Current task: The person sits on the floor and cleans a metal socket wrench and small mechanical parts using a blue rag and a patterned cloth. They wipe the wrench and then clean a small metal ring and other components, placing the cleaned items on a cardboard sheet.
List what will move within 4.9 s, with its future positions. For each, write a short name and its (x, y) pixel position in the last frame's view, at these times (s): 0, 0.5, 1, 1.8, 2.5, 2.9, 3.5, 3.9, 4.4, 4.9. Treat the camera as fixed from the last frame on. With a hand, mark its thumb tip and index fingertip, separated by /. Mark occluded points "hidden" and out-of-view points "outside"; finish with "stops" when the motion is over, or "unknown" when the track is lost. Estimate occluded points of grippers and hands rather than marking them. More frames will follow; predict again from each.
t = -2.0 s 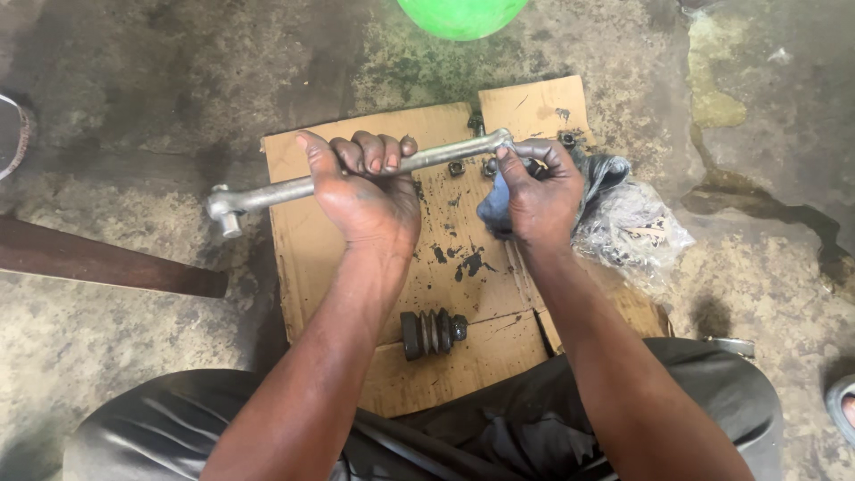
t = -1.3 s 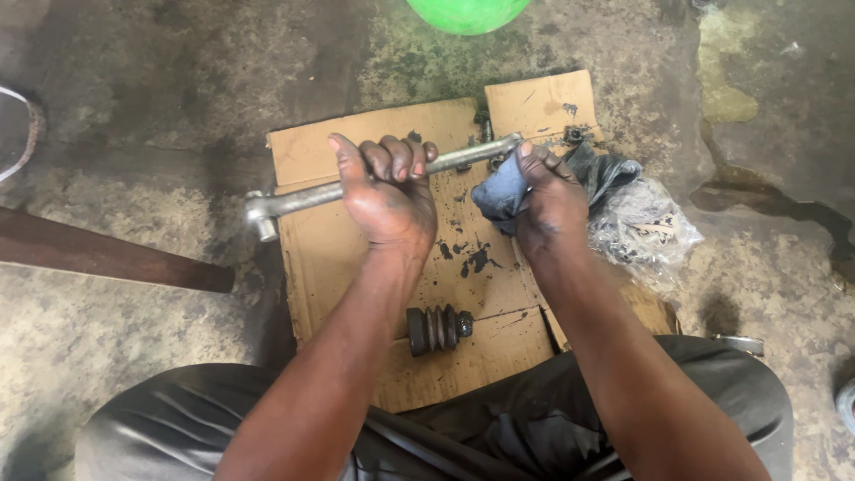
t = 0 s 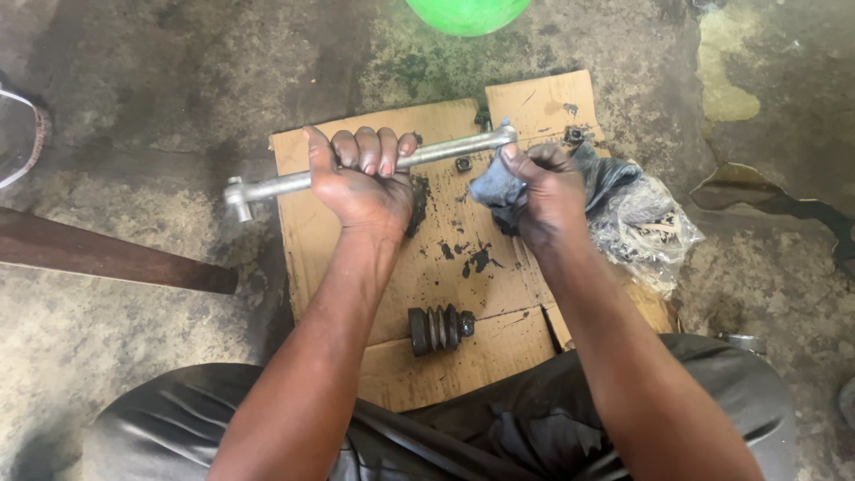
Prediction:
metal socket wrench: (371, 166) (369, 170) (372, 164) (385, 162) (379, 163) (356, 164) (366, 161) (344, 164) (256, 143) (297, 156)
blue rag: (554, 186) (548, 190) (511, 196) (472, 210) (475, 208) (495, 191) (537, 189) (514, 190) (550, 194) (547, 181)
left hand: (296, 131)/(347, 167) (298, 136)/(351, 176) (301, 134)/(342, 169) (316, 130)/(348, 168) (310, 131)/(344, 169) (278, 121)/(325, 167) (299, 104)/(340, 164) (271, 108)/(321, 165) (150, 123)/(218, 146) (223, 123)/(269, 152)
right hand: (512, 154)/(523, 164) (494, 160)/(501, 156) (503, 146)/(499, 148) (516, 145)/(508, 146) (513, 142)/(516, 142) (529, 146)/(518, 137) (514, 163)/(508, 159) (566, 119)/(557, 134) (575, 180)/(594, 189) (617, 174)/(634, 155)

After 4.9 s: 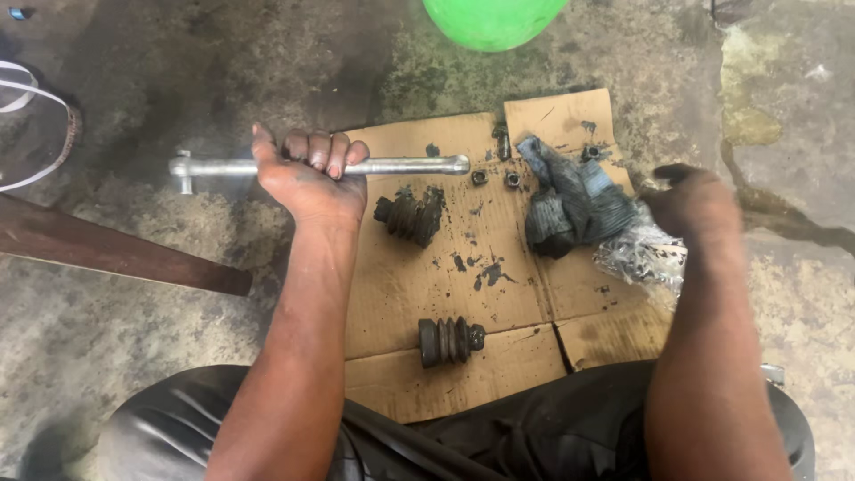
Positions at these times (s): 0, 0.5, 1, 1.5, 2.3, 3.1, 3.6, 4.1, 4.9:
metal socket wrench: (321, 166) (328, 168) (333, 167) (336, 166) (380, 170) (381, 140) (327, 149) (366, 143) (491, 180)
black-and-white patterned cloth: (644, 254) (644, 254) (655, 223) (711, 202) (649, 128) (477, 265) (586, 197) (522, 207) (456, 275)
clear plastic bag: (647, 261) (661, 254) (655, 245) (705, 229) (728, 272) stops
left hand: (252, 130)/(294, 160) (263, 132)/(303, 160) (270, 133)/(310, 161) (280, 123)/(318, 158) (330, 123)/(368, 169) (371, 79)/(398, 164) (261, 66)/(309, 148) (334, 85)/(398, 137) (545, 179)/(562, 146)
right hand: (636, 195)/(654, 176) (677, 218)/(703, 219) (671, 241)/(673, 229) (749, 183)/(765, 184) (628, 171)/(645, 143) (463, 230)/(451, 221) (610, 158)/(613, 163) (539, 231)/(536, 182) (483, 216)/(486, 168)

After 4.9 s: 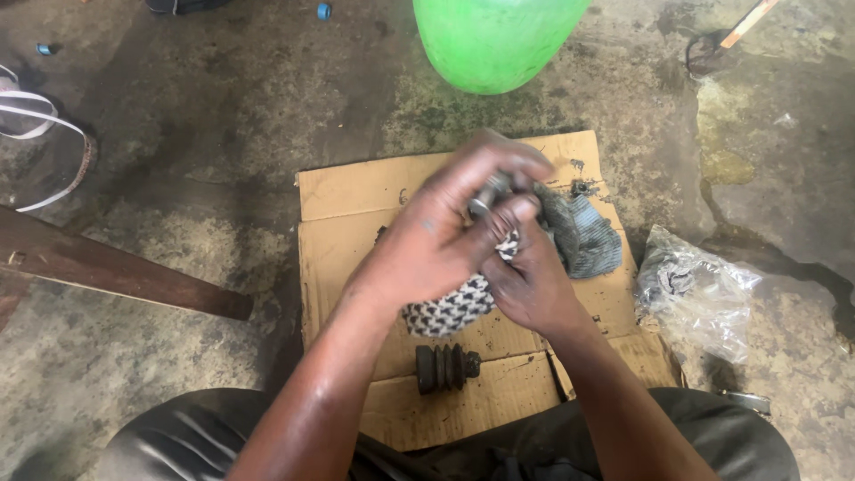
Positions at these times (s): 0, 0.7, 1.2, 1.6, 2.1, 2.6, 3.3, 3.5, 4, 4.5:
metal socket wrench: (486, 211) (415, 224) (385, 211) (381, 209) (370, 211) (388, 200) (441, 258) (382, 224) (459, 103) (364, 206)
black-and-white patterned cloth: (454, 297) (392, 313) (443, 325) (472, 306) (446, 279) (420, 252) (461, 129) (345, 110) (362, 161) (303, 135)
left hand: (534, 212)/(549, 183) (453, 236)/(443, 237) (223, 99)/(315, 173) (170, 104)/(266, 182) (311, 101)/(335, 147) (310, 119)/(363, 177) (388, 134)/(443, 131) (236, 122)/(314, 98) (357, 150)/(380, 138) (292, 121)/(328, 128)
right hand: (478, 243)/(481, 200) (397, 288)/(403, 254) (424, 265)/(434, 244) (449, 265)/(456, 248) (572, 195)/(602, 165) (417, 263)/(434, 215) (534, 231)/(516, 180) (468, 285)/(460, 260) (483, 217)/(475, 231) (406, 260)/(411, 295)

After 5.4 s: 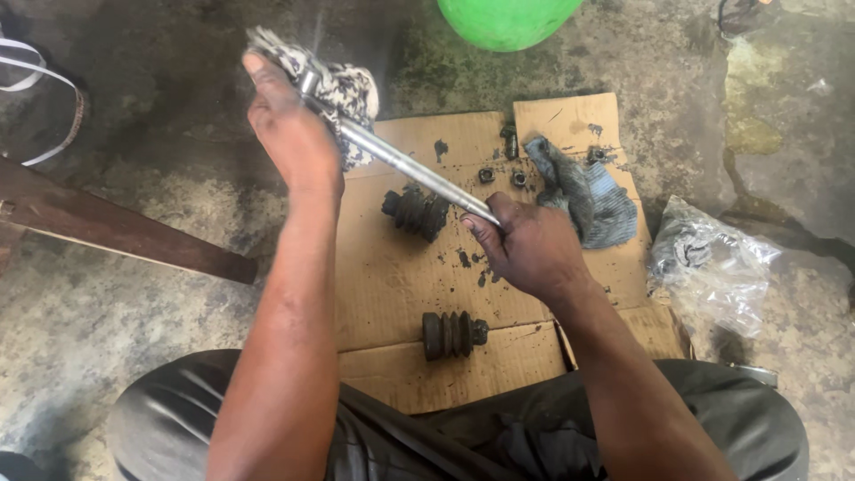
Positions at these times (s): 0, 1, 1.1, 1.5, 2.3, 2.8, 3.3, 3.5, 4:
metal socket wrench: (398, 160) (472, 91) (492, 79) (430, 122) (374, 130) (342, 161) (359, 169) (355, 164) (355, 164)
blue rag: (588, 196) (588, 196) (588, 196) (588, 196) (588, 196) (588, 196) (588, 196) (596, 195) (612, 141)
black-and-white patterned cloth: (327, 94) (514, 140) (535, 144) (464, 195) outside outside (713, 262) stops
left hand: (248, 59)/(296, 81) (479, 128)/(491, 145) (531, 164)/(512, 174) (463, 111)/(469, 137) (311, 104)/(368, 127) (315, 156)/(329, 151) (345, 159)/(349, 176) (323, 140)/(318, 158) (549, 164)/(554, 117)
right hand: (469, 221)/(493, 223) (494, 192)/(499, 207) (511, 183)/(518, 192) (499, 167)/(551, 144) outside outside/(841, 86) (653, 231)/(664, 205) (627, 212)/(651, 202) (599, 150)/(586, 118)

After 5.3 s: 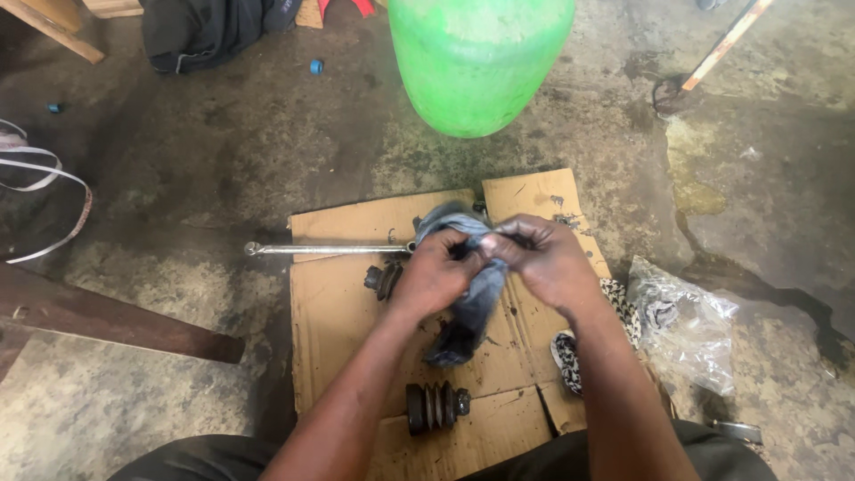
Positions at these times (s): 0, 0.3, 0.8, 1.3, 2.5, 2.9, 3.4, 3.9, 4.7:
blue rag: (468, 277) (465, 286) (471, 284) (463, 266) (441, 336) (411, 280) (462, 290) (454, 284) (466, 282)
small metal ring: (462, 248) (462, 248) (462, 248) (462, 248) (462, 248) hidden hidden hidden (474, 234)
left hand: (489, 255)/(488, 249) (507, 275)/(465, 235) (478, 259)/(475, 235) (473, 263)/(463, 221) (440, 306)/(464, 291) (408, 262)/(423, 241) (476, 265)/(485, 243) (442, 235)/(446, 220) (466, 254)/(472, 231)
right hand: (485, 247)/(485, 246) (507, 223)/(491, 232) (504, 221)/(485, 216) (488, 258)/(477, 200) (484, 259)/(471, 238) (463, 244)/(461, 239) (492, 250)/(479, 238) (477, 280)/(463, 274) (515, 246)/(519, 256)

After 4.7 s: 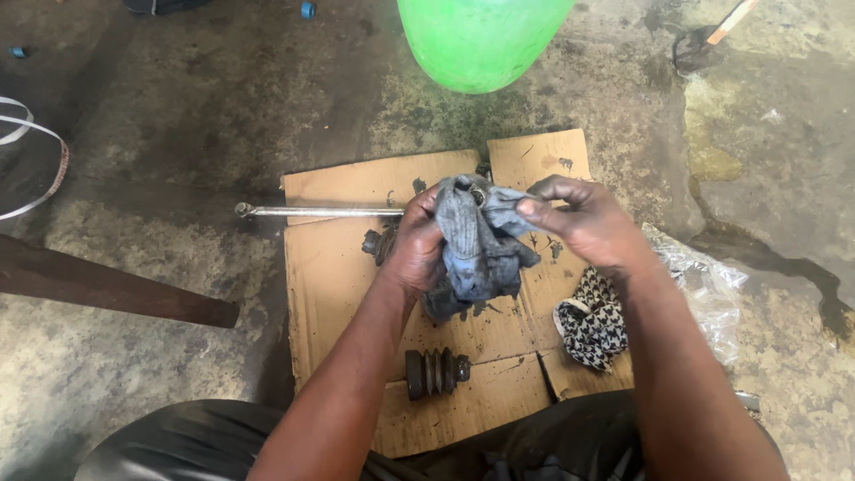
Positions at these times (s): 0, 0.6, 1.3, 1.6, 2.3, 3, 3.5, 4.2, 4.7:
blue rag: (476, 244) (480, 240) (483, 223) (503, 234) (477, 218) (479, 240) (501, 232) (494, 258) (477, 247)
small metal ring: (477, 195) hidden hidden (521, 212) hidden hidden (531, 199) (538, 192) (515, 203)
left hand: (470, 216)/(478, 190) (497, 218)/(498, 198) (498, 208)/(496, 190) (512, 216)/(514, 199) (464, 182)/(467, 167) (469, 194)/(483, 192) (505, 214)/(516, 184) (510, 208)/(515, 188) (482, 192)/(488, 185)
right hand: (522, 207)/(526, 219) (502, 206)/(509, 198) (515, 189)/(511, 180) (560, 157)/(553, 165) (546, 177)/(552, 168) (482, 231)/(484, 219) (549, 191)/(542, 188) (535, 203)/(547, 183) (518, 211)/(547, 203)

